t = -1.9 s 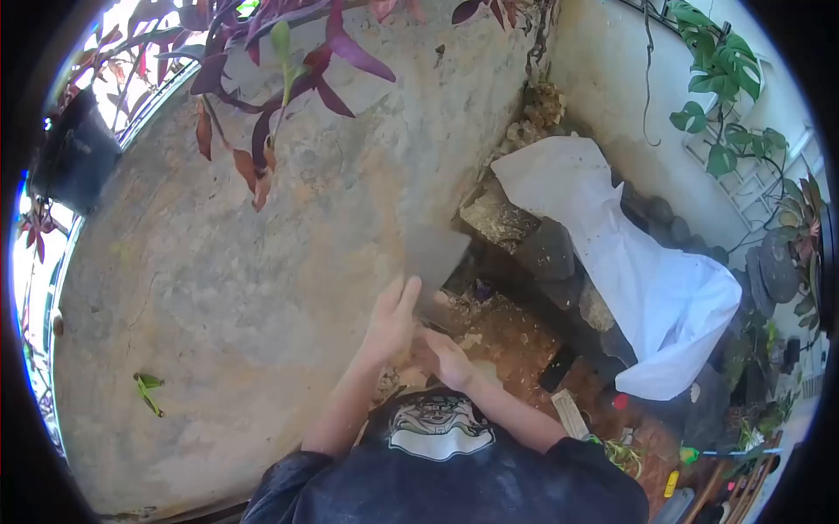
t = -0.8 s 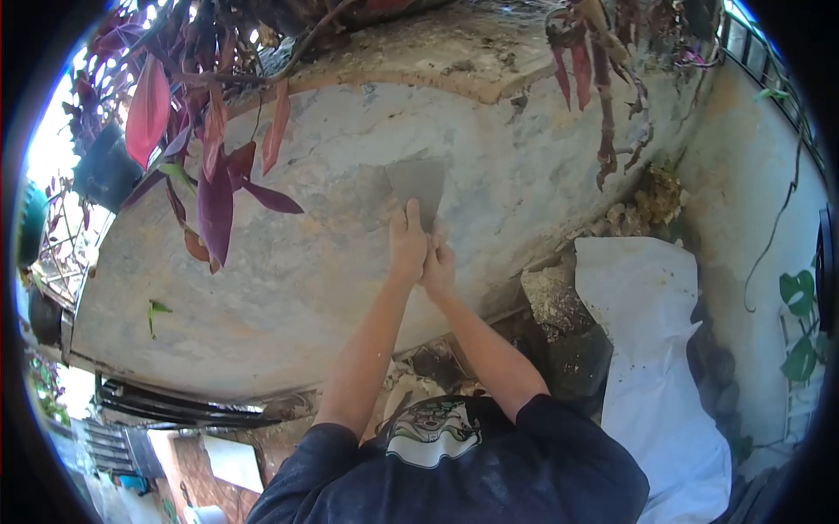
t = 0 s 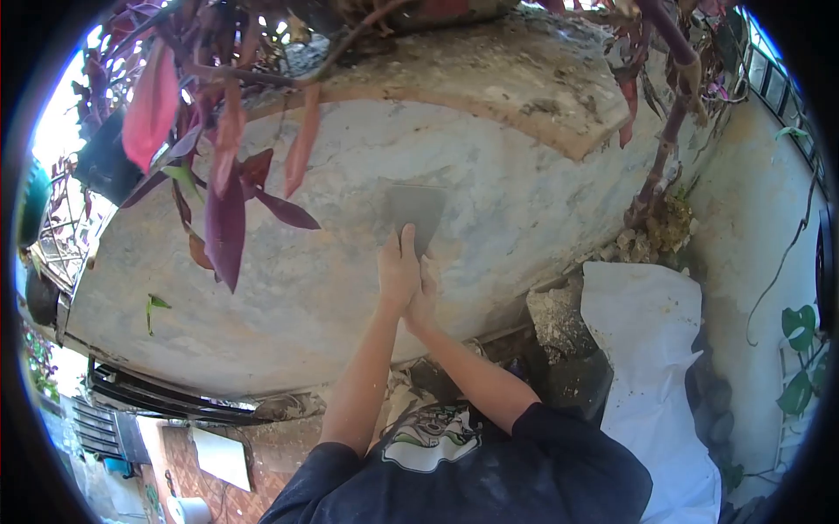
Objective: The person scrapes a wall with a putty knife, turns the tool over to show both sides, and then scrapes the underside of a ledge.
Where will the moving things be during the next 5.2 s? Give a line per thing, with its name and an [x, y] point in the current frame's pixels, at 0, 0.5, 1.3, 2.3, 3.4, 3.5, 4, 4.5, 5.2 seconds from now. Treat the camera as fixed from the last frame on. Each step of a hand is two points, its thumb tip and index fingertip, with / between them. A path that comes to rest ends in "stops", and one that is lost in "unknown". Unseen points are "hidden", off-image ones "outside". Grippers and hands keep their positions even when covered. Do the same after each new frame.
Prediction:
putty knife with wooden handle: [416, 225] [404, 217] [386, 224] [441, 254] [465, 253] [465, 253] [462, 257] [459, 256] [454, 258]
left hand: [406, 224]/[415, 240] [393, 219]/[412, 239] [372, 224]/[395, 236] [437, 257]/[440, 258] [465, 256]/[468, 267] [464, 258]/[467, 269] [463, 260]/[464, 270] [457, 259]/[458, 268] [454, 262]/[452, 272]
right hand: [411, 264]/[401, 261] [406, 261]/[398, 269] [387, 267]/[383, 277] [441, 297]/[429, 314] [448, 299]/[444, 304] [446, 298]/[442, 303] [459, 293]/[444, 312] [425, 308]/[426, 308] [420, 316]/[423, 310]

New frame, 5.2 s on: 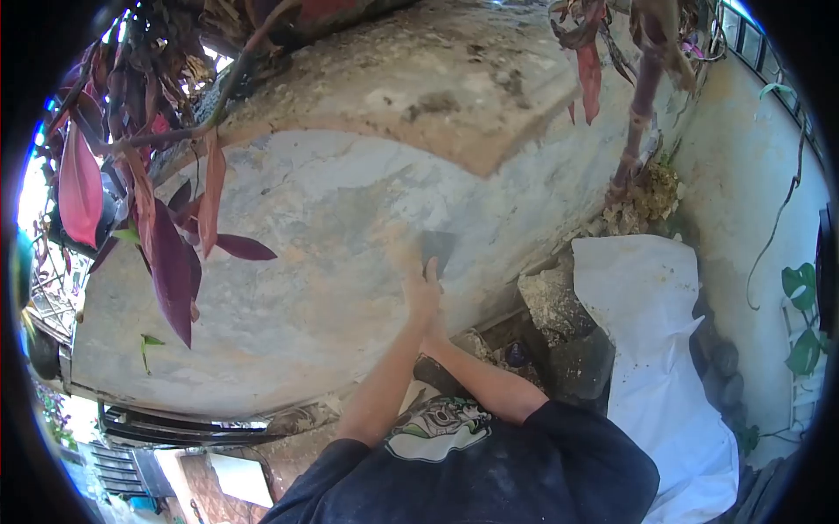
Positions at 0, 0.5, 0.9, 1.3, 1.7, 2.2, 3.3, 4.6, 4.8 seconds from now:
left hand: [434, 261]/[434, 271] [438, 262]/[438, 271] [439, 256]/[440, 266] [436, 254]/[437, 266] [431, 262]/[431, 273] [440, 254]/[439, 266] [435, 260]/[435, 271] [463, 240]/[461, 253] [465, 231]/[462, 244]
right hand: [409, 317]/[411, 311] [419, 308]/[417, 309] [424, 303]/[421, 304] [425, 305]/[418, 302] [408, 325]/[407, 321] [426, 300]/[421, 307] [425, 303]/[418, 311] [449, 284]/[445, 295] [452, 273]/[442, 289]

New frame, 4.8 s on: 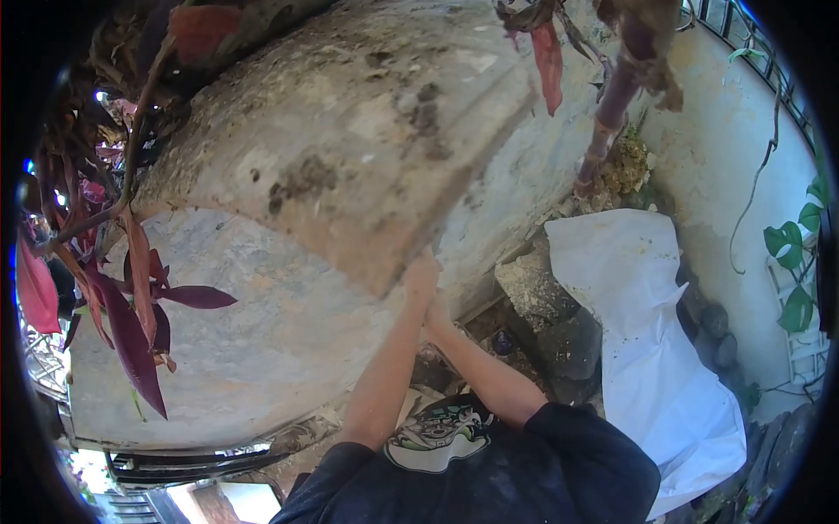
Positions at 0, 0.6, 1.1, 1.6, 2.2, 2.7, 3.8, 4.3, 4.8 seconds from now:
left hand: [432, 233]/[430, 247] [429, 234]/[432, 252] [425, 222]/[428, 241] [429, 219]/[435, 239] [422, 220]/[428, 238] [422, 220]/[430, 237] [436, 218]/[441, 239] [440, 228]/[446, 245] [440, 230]/[448, 246]
right hand: [424, 276]/[417, 295] [435, 274]/[424, 302] [432, 265]/[421, 292] [431, 270]/[425, 284] [432, 265]/[422, 295] [426, 272]/[421, 286] [442, 261]/[426, 281] [450, 268]/[437, 295] [445, 276]/[436, 284]

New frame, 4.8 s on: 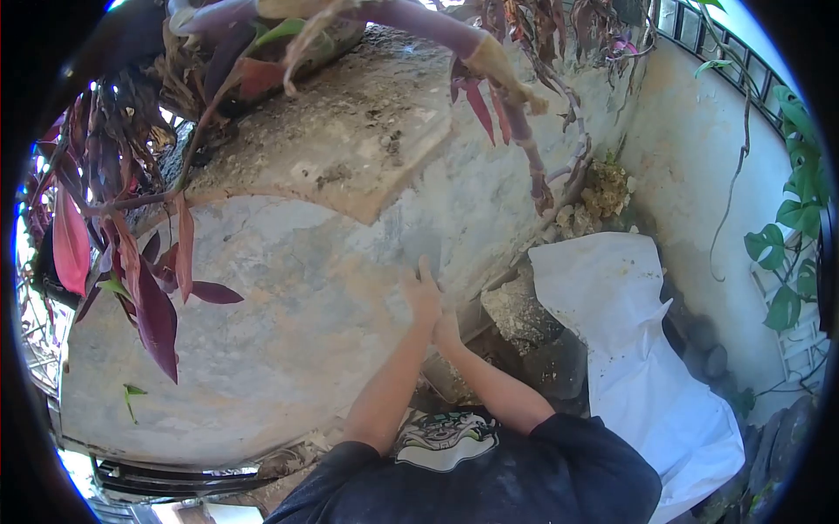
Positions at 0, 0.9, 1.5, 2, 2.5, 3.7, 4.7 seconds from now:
putty knife with wooden handle: [422, 255] [408, 264] [401, 243] [392, 264] [390, 276] [385, 263] [395, 233]
left hand: [425, 253]/[432, 269] [407, 260]/[416, 270] [390, 243]/[405, 255] [386, 261]/[400, 272] [385, 274]/[389, 277] [383, 264]/[389, 269] [394, 232]/[403, 247]
right hand: [430, 298]/[423, 306] [425, 296]/[423, 306] [412, 284]/[409, 304] [408, 301]/[402, 315] [404, 313]/[400, 327] [401, 305]/[396, 320] [400, 285]/[394, 303]

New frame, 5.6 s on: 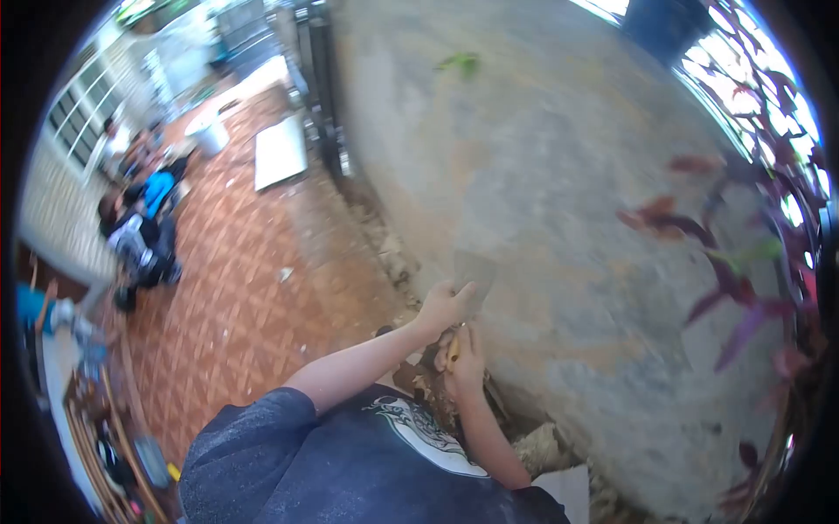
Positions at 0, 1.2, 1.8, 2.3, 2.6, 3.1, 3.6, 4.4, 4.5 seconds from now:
putty knife with wooden handle: [472, 291] hidden [307, 221] [286, 218] [275, 226] [298, 218] [308, 221] [271, 165] [262, 162]
left hand: [473, 284]/[473, 293] [332, 283]/[324, 262] [298, 206]/[319, 198] [265, 193]/[288, 186] [265, 206]/[287, 196] [274, 177]/[318, 179] [292, 197]/[317, 183] [260, 161]/[253, 151] [256, 166]/[226, 146]
right hand: [464, 328]/[456, 327] [511, 291]/[511, 295] [314, 263]/[305, 254] [308, 257]/[298, 249] [297, 274]/[285, 261] [326, 275]/[312, 252] [337, 262]/[322, 250] [291, 199]/[284, 189] [283, 196]/[280, 185]

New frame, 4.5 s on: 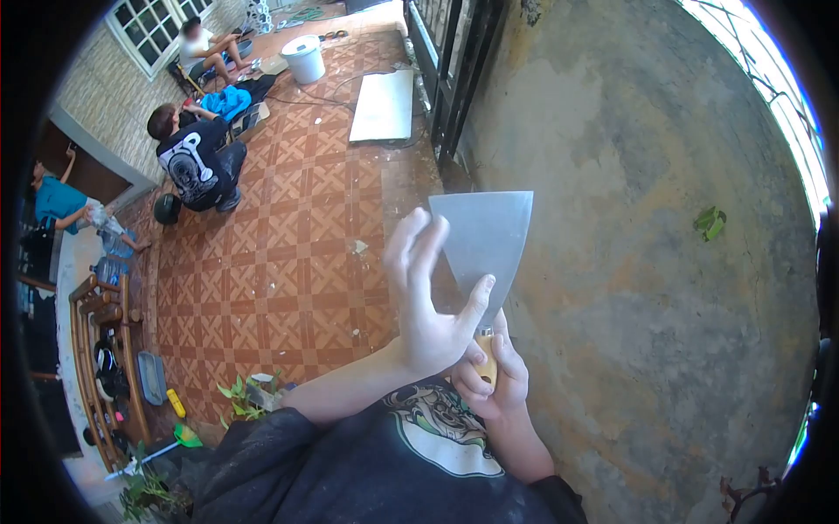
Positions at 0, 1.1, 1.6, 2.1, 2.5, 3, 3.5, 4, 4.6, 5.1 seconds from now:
putty knife with wooden handle: [485, 263] [588, 245] [659, 272] [636, 265] [625, 239] [624, 228] [610, 214] [623, 227] [622, 164] [603, 131]
left hand: [479, 274]/[439, 222] [557, 264]/[586, 258] [641, 279]/[663, 280] [627, 268]/[643, 263] [622, 260]/[641, 250] [631, 254]/[651, 248] [622, 236]/[631, 237] [617, 229]/[632, 226] [609, 163]/[624, 146] [595, 139]/[602, 117]
right hand: [504, 334]/[486, 290] [604, 305]/[576, 282] [656, 328]/[645, 292] [636, 316]/[624, 291] [645, 299]/[616, 280] [642, 289]/[623, 275] [621, 280]/[607, 262] [626, 273]/[612, 253] [620, 193]/[613, 183] [596, 147]/[598, 148]

